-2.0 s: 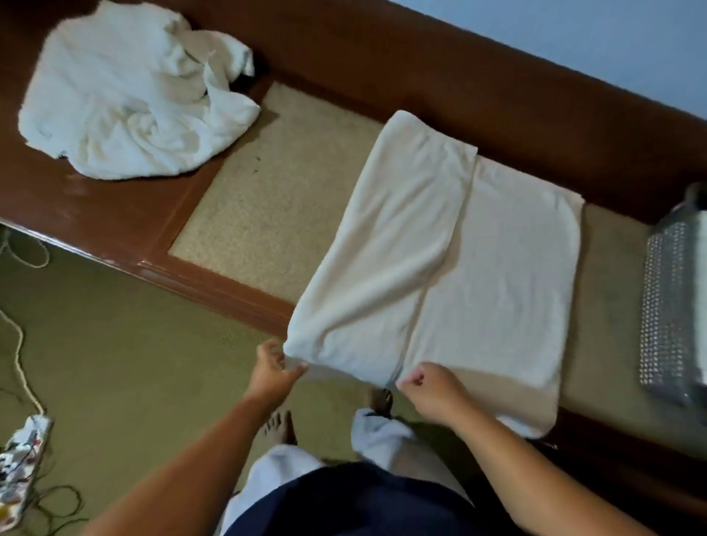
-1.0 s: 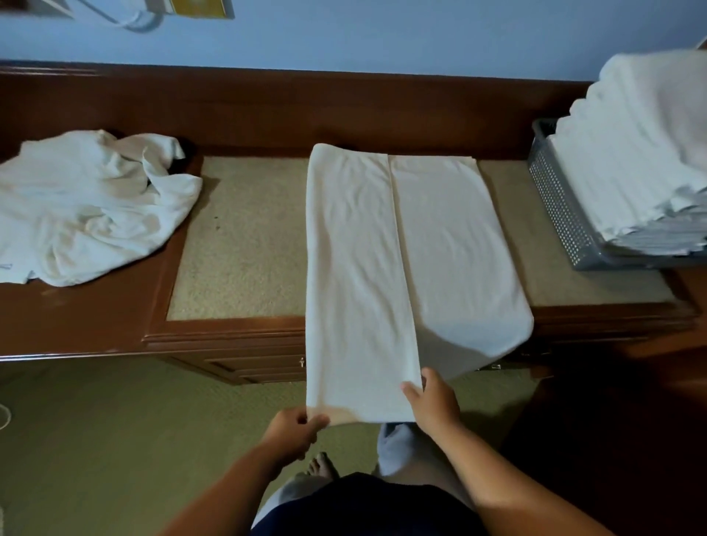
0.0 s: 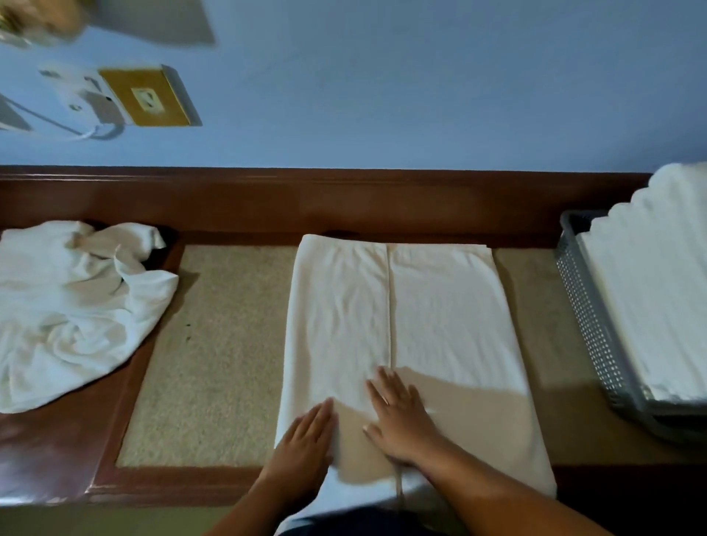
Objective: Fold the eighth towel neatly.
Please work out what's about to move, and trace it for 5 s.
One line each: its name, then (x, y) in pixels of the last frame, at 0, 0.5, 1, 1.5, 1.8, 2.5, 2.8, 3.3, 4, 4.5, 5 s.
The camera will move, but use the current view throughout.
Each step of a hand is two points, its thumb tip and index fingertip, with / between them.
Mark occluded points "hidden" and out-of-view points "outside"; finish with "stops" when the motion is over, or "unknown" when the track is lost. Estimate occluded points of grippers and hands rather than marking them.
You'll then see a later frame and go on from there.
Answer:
white hotel towel with gold lettering: (398, 365) (398, 365) (398, 365) (398, 365) (398, 365) (398, 365) (398, 365) (393, 374) (397, 385) (370, 390) (347, 396)
left hand: (325, 469)/(326, 417) (336, 287)/(310, 257) (337, 346)/(330, 311) (297, 514)/(286, 452) (325, 471)/(334, 436) (349, 495)/(347, 452) (346, 501)/(345, 456) (336, 512)/(343, 468) outside/(325, 508) (269, 514)/(276, 499) (255, 531)/(263, 522)
right hand: (364, 421)/(369, 376) (359, 282)/(373, 256) (350, 338)/(355, 300) (392, 462)/(401, 405) (426, 480)/(422, 429) (514, 462)/(554, 431) (522, 473)/(543, 445) (509, 487)/(531, 488) (520, 495)/(536, 475) (404, 491)/(409, 459) outside/(342, 513)

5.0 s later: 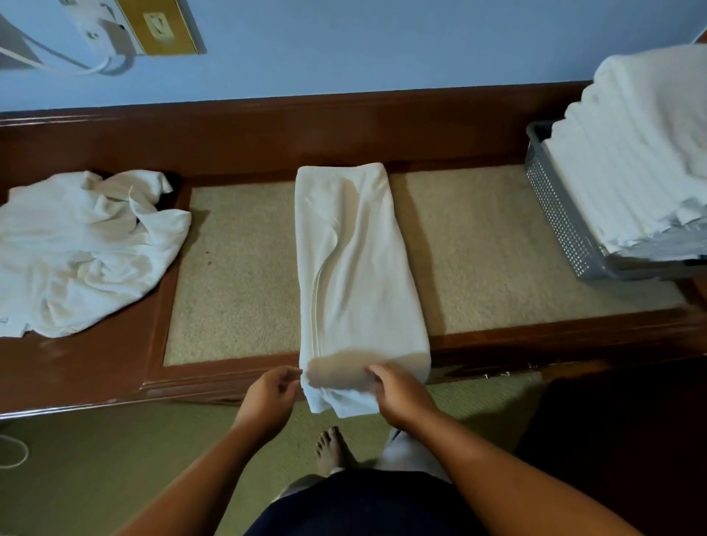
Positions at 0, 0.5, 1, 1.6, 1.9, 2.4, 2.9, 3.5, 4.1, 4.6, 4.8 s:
white hotel towel with gold lettering: (359, 285) (362, 272) (357, 273) (356, 273) (356, 273) (354, 268) (352, 282) stops
left hand: (297, 382)/(303, 375) (345, 404)/(345, 399) (334, 395)/(337, 394) (359, 338)/(356, 327) (339, 297)/(314, 284) (329, 180)/(314, 194) (290, 177)/(276, 174) (345, 260)/(321, 237) (330, 326)/(298, 300) (312, 242)/(288, 242) (302, 200)/(282, 205)
right hand: (380, 383)/(366, 370) (432, 443)/(427, 432) (423, 400)/(426, 397) (448, 324)/(445, 328) (426, 268)/(422, 272) (384, 205)/(376, 206) (363, 181)/(367, 163) (390, 271)/(386, 242) (402, 298)/(398, 278) (378, 216)/(374, 200) (371, 187)/(363, 166)

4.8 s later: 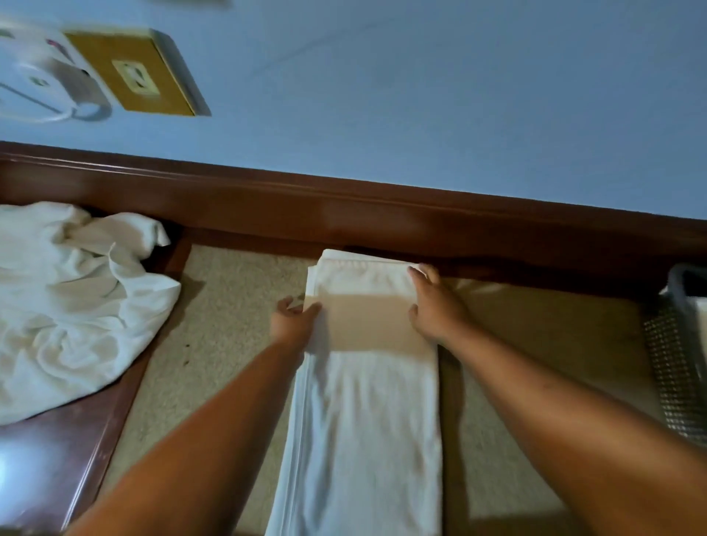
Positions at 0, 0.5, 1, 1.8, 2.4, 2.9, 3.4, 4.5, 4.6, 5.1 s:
white hotel towel with gold lettering: (366, 398) (370, 394) (366, 409) (360, 451) outside outside outside outside outside outside
left hand: (318, 305)/(293, 298) (339, 266)/(334, 262) (329, 370)/(296, 346) outside outside outside outside outside outside outside
right hand: (415, 305)/(411, 268) (426, 272)/(430, 264) (396, 425)/(397, 378) outside outside outside outside outside outside outside

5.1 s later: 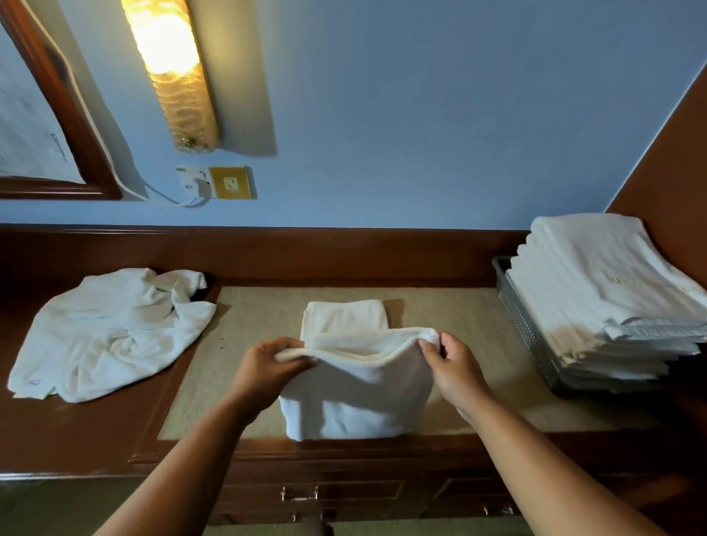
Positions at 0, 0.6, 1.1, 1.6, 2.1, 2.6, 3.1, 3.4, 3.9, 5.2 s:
white hotel towel with gold lettering: (353, 378) (351, 362) (347, 362) (348, 367) (346, 305) (332, 343) (333, 346) (333, 347) (333, 348) (332, 354)
left hand: (320, 361)/(312, 356) (322, 305)/(315, 307) (319, 308)/(312, 310) (318, 298)/(309, 300) (323, 256)/(316, 258) (288, 398)/(294, 379) (294, 372)/(282, 379) (300, 371)/(290, 382) (299, 381)/(286, 390) (323, 374)/(324, 348)
right hand: (422, 337)/(419, 344) (398, 302)/(404, 306) (380, 303)/(385, 308) (380, 296)/(386, 302) (377, 255)/(378, 252) (380, 396)/(373, 378) (367, 371)/(375, 377) (370, 373)/(375, 382) (372, 382)/(378, 385) (337, 377)/(336, 352)

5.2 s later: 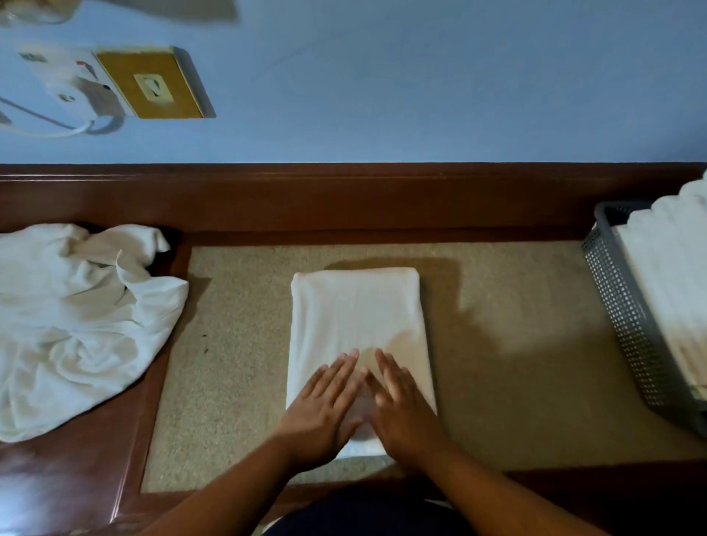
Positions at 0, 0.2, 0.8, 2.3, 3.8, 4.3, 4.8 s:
white hotel towel with gold lettering: (359, 354) (359, 354) (359, 354) (359, 362) (363, 411) stops
left hand: (354, 413)/(352, 367) (328, 378)/(297, 344) (327, 277)/(311, 261) (313, 416)/(314, 418) (306, 489)/(291, 510) (310, 501)/(299, 514) (306, 496)/(288, 523)
right hand: (372, 410)/(369, 370) (428, 379)/(447, 355) (369, 300)/(385, 272) (409, 409)/(423, 416) (434, 482)/(438, 485) (432, 489)/(437, 487) (429, 485)/(448, 511)

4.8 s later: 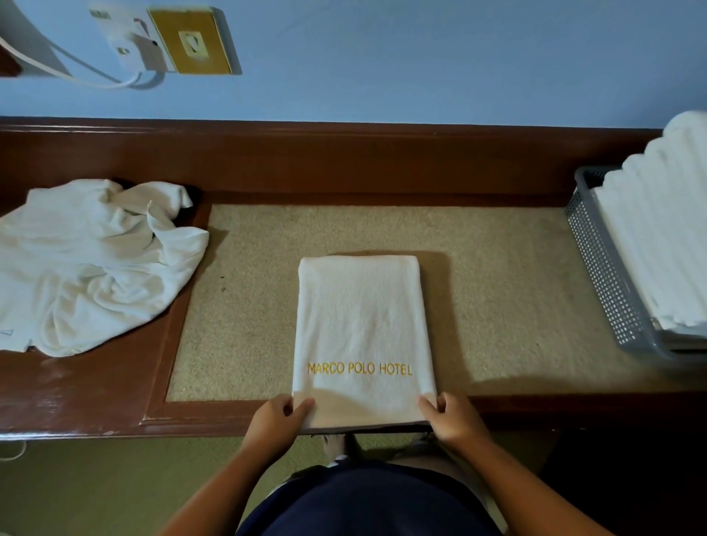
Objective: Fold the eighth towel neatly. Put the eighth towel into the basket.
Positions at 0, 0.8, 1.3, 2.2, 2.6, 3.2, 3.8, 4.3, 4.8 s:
white hotel towel with gold lettering: (361, 340) (361, 341) (360, 341) (363, 337) (362, 339) (433, 287) outside outside outside
left hand: (310, 401)/(294, 421) (312, 408)/(297, 420) (308, 407)/(302, 418) (319, 314)/(311, 322) (327, 322)/(313, 320) (391, 253)/(381, 249) outside outside outside
right hand: (419, 399)/(435, 419) (411, 415)/(429, 409) (414, 407)/(423, 404) (403, 318)/(413, 319) (405, 335)/(412, 325) (495, 259)/(490, 240) outside outside outside

